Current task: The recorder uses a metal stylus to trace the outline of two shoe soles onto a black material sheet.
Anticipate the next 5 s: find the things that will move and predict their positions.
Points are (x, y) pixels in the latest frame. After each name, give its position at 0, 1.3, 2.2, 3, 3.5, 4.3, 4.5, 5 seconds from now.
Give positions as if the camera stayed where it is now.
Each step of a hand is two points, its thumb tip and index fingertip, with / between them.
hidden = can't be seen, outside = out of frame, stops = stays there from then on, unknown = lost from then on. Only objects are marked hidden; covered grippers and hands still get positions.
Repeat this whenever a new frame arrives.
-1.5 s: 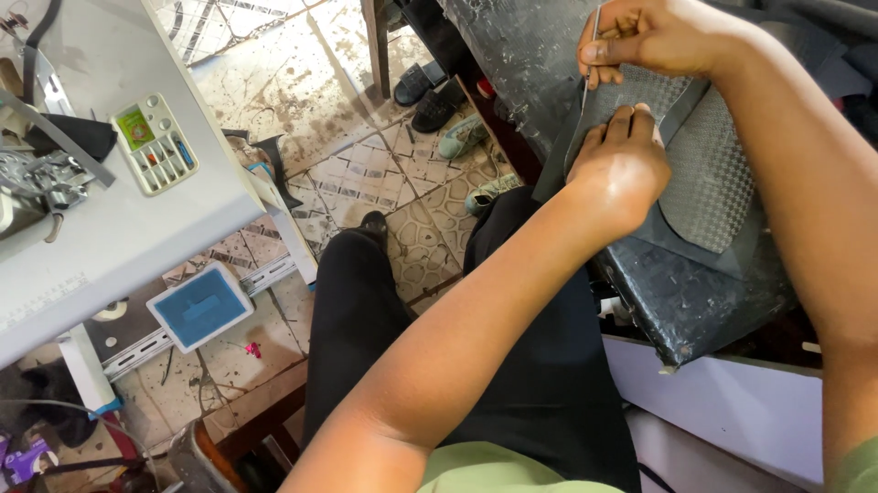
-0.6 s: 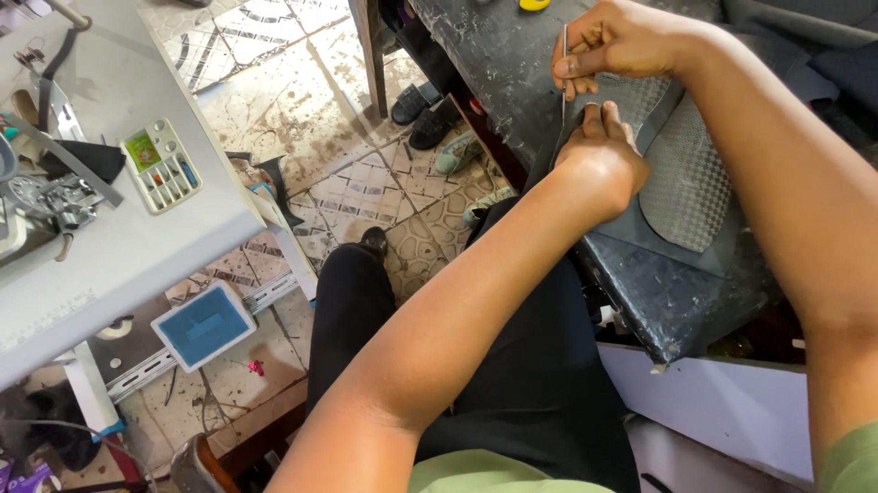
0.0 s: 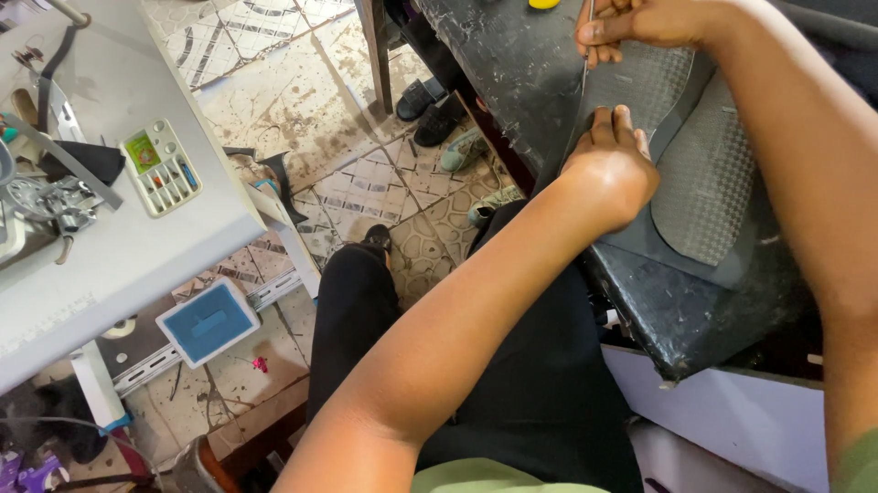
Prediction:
thin metal stylus: (589, 41) (580, 68) (573, 94) (608, 17) (618, 17) (634, 17) (635, 18) (624, 12)
grey textured shoe sole: (628, 116) (615, 125) (617, 124) (620, 107) (618, 114) (596, 136) (598, 127) (599, 124)
left hand: (616, 185)/(635, 127) (598, 200)/(631, 129) (595, 198)/(630, 128) (607, 187)/(630, 125) (604, 187)/(622, 128) (635, 134)/(633, 135) (633, 123)/(631, 122) (644, 101)/(639, 80)
right hand: (576, 36)/(581, 51) (579, 64)/(578, 57) (570, 91)/(565, 88) outside unknown

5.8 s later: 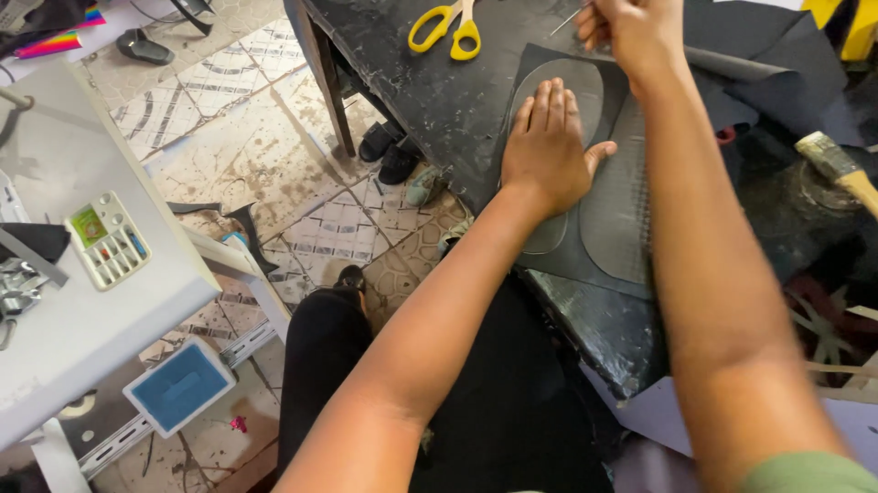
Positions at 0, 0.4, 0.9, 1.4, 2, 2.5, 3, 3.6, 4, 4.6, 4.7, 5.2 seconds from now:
thin metal stylus: (568, 19) (538, 31) (539, 35) (592, 39) (629, 59) (630, 93) (614, 156) (598, 223) (576, 257) (549, 285) (577, 284) (548, 266)
grey textured shoe sole: (551, 155) (547, 153) (547, 154) (545, 156) (547, 160) (544, 162) (542, 161) (539, 162) (534, 164) stops
left hand: (607, 144)/(560, 87) (613, 141)/(559, 85) (613, 140)/(559, 84) (596, 135)/(558, 90) (576, 139)/(563, 93) (576, 135)/(564, 96) (575, 138)/(563, 98) (575, 135)/(563, 99) (570, 134)/(558, 100) stops
right hand: outside (535, 12)/(537, 27) (534, 19)/(537, 31) (600, 10)/(597, 25) (632, 46)/(625, 54) (634, 88)/(628, 89) (613, 153)/(616, 153) (594, 220)/(594, 215) (574, 261)/(576, 259) (542, 281)/(543, 283) (562, 274)/(557, 276) (546, 255)/(544, 260)

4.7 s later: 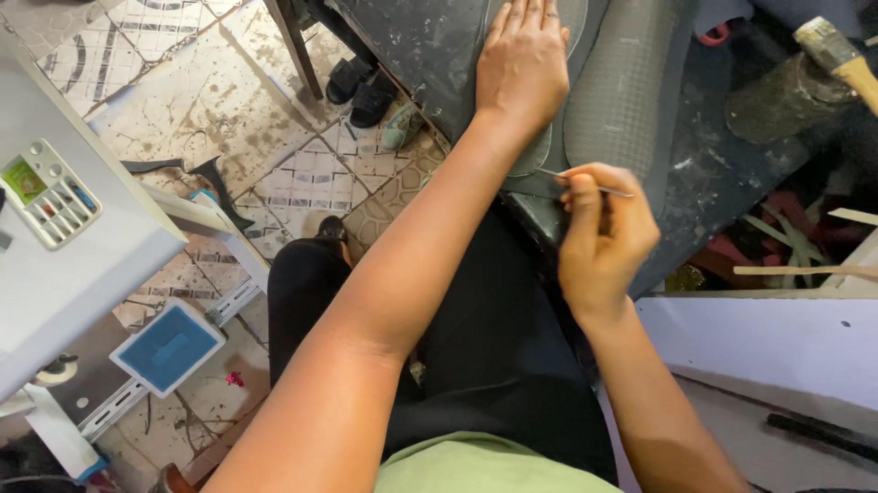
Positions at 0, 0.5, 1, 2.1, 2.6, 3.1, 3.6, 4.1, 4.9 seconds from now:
thin metal stylus: (587, 185) (554, 169) (557, 172) (698, 139) (677, 131) (640, 141) (753, 143) (733, 124) outside
grey textured shoe sole: (527, 68) (525, 69) (524, 71) (521, 65) (521, 68) (494, 63) (493, 55) stops
grey textured shoe sole: (619, 82) (619, 82) (619, 82) (619, 82) (619, 82) (584, 92) (602, 90) (599, 90) (609, 94)
black material sheet: (571, 81) (571, 81) (571, 81) (571, 81) (571, 81) (535, 80) stops
left hand: (564, 29)/outside (564, 28)/outside (562, 28)/outside (571, 52)/outside (574, 54)/outside (541, 54)/outside (593, 102)/(603, 54) (626, 99)/(635, 34) (630, 99)/(636, 43)
right hand: (571, 176)/(565, 179) (553, 156)/(550, 164) (551, 162)/(547, 167) (704, 124)/(679, 127) (674, 137)/(680, 124) (632, 134)/(632, 122) (755, 124)/(746, 99) (729, 114)/(717, 106) outside

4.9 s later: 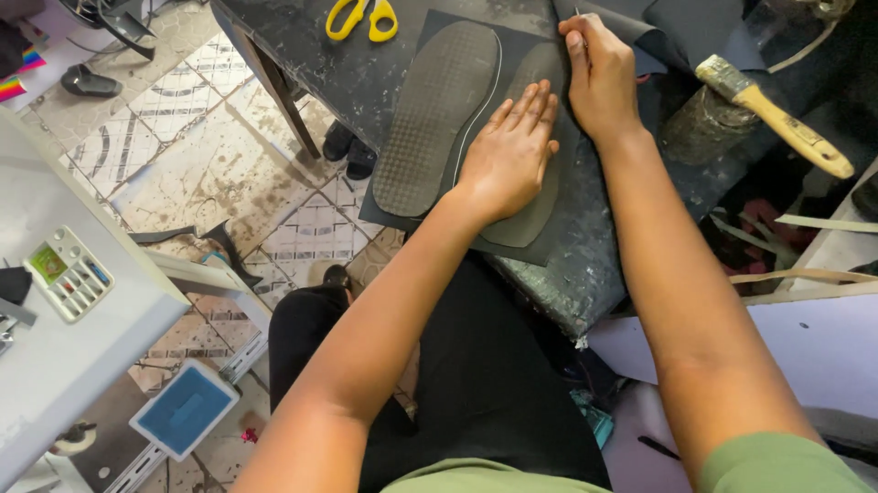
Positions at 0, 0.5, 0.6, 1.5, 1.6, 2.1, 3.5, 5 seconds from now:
thin metal stylus: (578, 16) (623, 1) outside (622, 4) (621, 3) outside (506, 22) (508, 20)
left hand: (551, 144)/(549, 96) (553, 136)/(547, 95) (557, 130)/(547, 106) (531, 116)/(548, 94) (545, 117)/(551, 92) (586, 143)/(552, 72) (581, 128)/(544, 72) (585, 128)/(545, 71)
right hand: (571, 28)/(566, 29) (629, 3)/outside outside outside outside outside (496, 26)/(502, 42) (498, 30)/(502, 41)

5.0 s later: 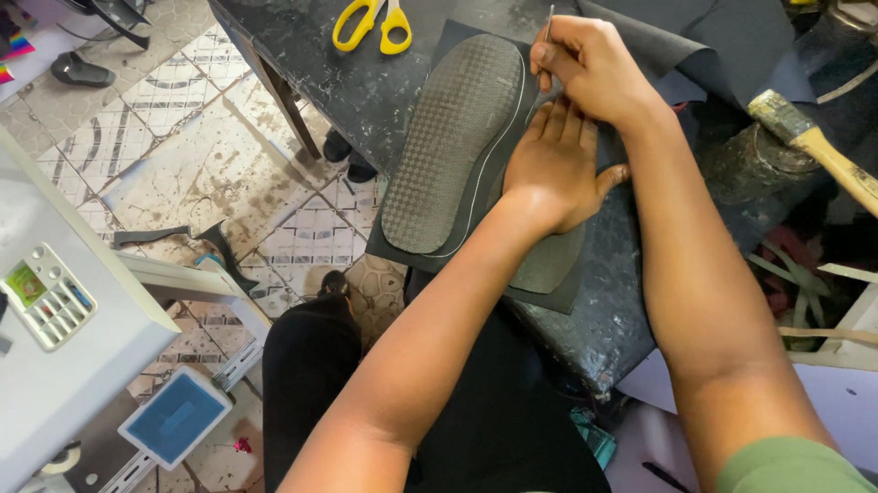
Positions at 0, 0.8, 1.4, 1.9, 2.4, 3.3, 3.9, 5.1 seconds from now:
thin metal stylus: (546, 44) (556, 39) (577, 31) (606, 28) (619, 30) (618, 35) (638, 62) (655, 99)
left hand: (626, 166)/(582, 99) (626, 167)/(582, 99) (629, 168)/(585, 96) (628, 165)/(588, 100) (616, 160)/(590, 100) (607, 158)/(588, 102) (593, 155)/(588, 106) (589, 151)/(591, 108)
right hand: (534, 54)/(537, 66) (544, 36)/(548, 52) (572, 19)/(571, 37) (598, 20)/(595, 41) (606, 24)/(604, 46) (607, 27)/(602, 48) (634, 47)/(625, 66) (642, 90)/(632, 103)

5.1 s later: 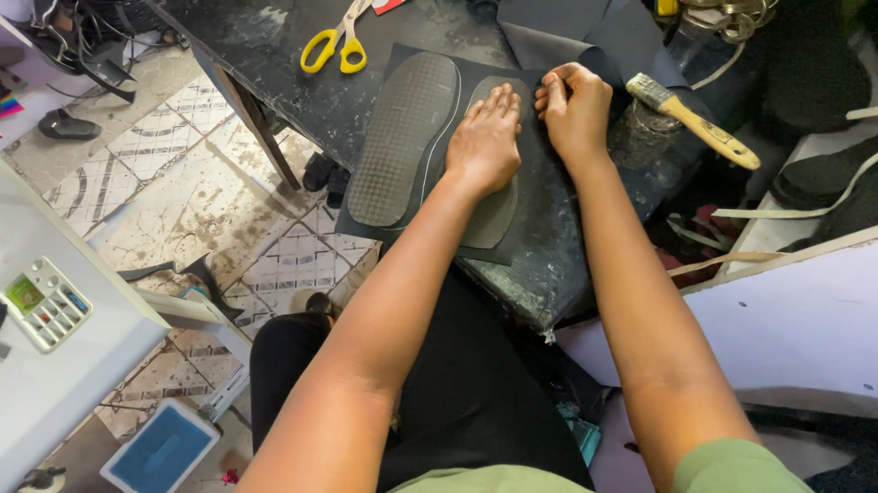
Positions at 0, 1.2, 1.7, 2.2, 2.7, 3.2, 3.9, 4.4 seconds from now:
thin metal stylus: (560, 79) (549, 42) (523, 28) (542, 45) (553, 76) (552, 100) (561, 73) (554, 97)
right hand: (548, 73)/(543, 84) (542, 47)/(544, 60) (513, 30)/(516, 44) (536, 41)/(535, 56) (551, 64)/(545, 77) (544, 92)/(541, 102) (556, 66)/(550, 79) (545, 91)/(541, 102)

